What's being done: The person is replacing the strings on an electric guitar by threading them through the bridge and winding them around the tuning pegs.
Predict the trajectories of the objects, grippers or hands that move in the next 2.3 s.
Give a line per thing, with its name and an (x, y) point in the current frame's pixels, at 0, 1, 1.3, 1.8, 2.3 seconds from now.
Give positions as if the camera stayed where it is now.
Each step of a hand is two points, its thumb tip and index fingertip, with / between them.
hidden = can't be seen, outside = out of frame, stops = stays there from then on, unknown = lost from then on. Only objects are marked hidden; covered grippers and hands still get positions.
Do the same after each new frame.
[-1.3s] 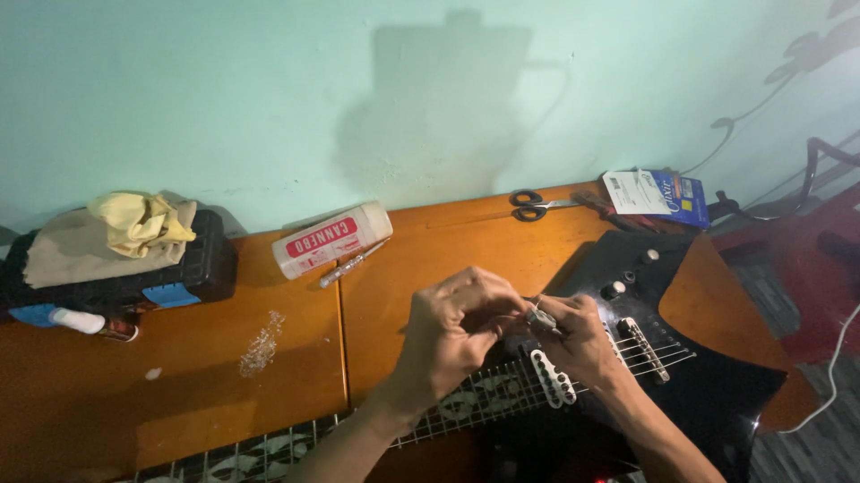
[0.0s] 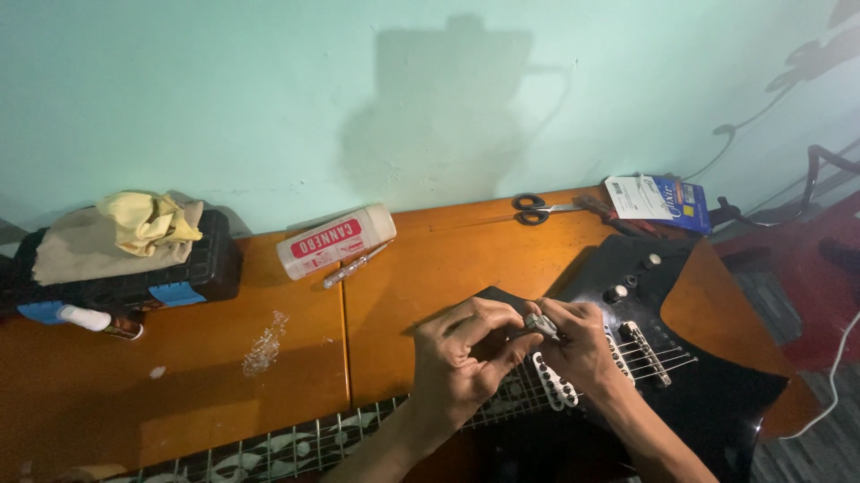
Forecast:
left hand: (542, 337)/(524, 324) (545, 348)/(535, 340) (534, 338)/(529, 327) (524, 330)/(518, 321) (495, 315)/(493, 315)
right hand: (533, 315)/(536, 333) (533, 329)/(545, 332) (519, 322)/(531, 334) (531, 344)/(511, 347) (543, 348)/(508, 340)

